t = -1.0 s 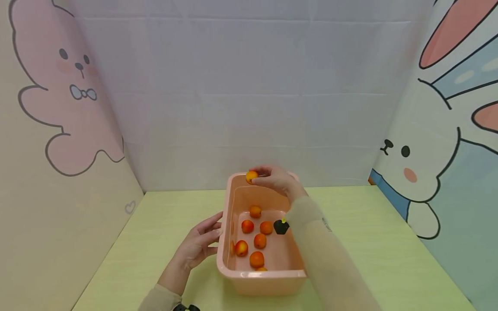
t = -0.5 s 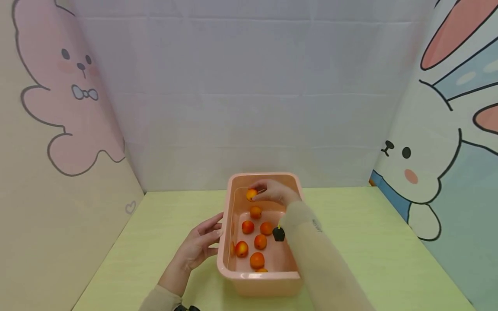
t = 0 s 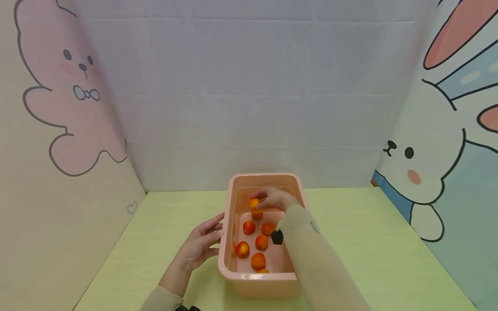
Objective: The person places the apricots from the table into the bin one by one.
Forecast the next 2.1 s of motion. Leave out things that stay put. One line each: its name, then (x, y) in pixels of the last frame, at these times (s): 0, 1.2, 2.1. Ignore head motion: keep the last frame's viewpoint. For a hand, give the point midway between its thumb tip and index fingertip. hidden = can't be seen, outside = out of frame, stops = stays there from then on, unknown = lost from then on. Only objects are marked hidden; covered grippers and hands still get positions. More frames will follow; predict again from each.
orange-yellow apricot: (254, 204) (279, 242) (279, 242)
right hand: (252, 205) (260, 172) (306, 184)

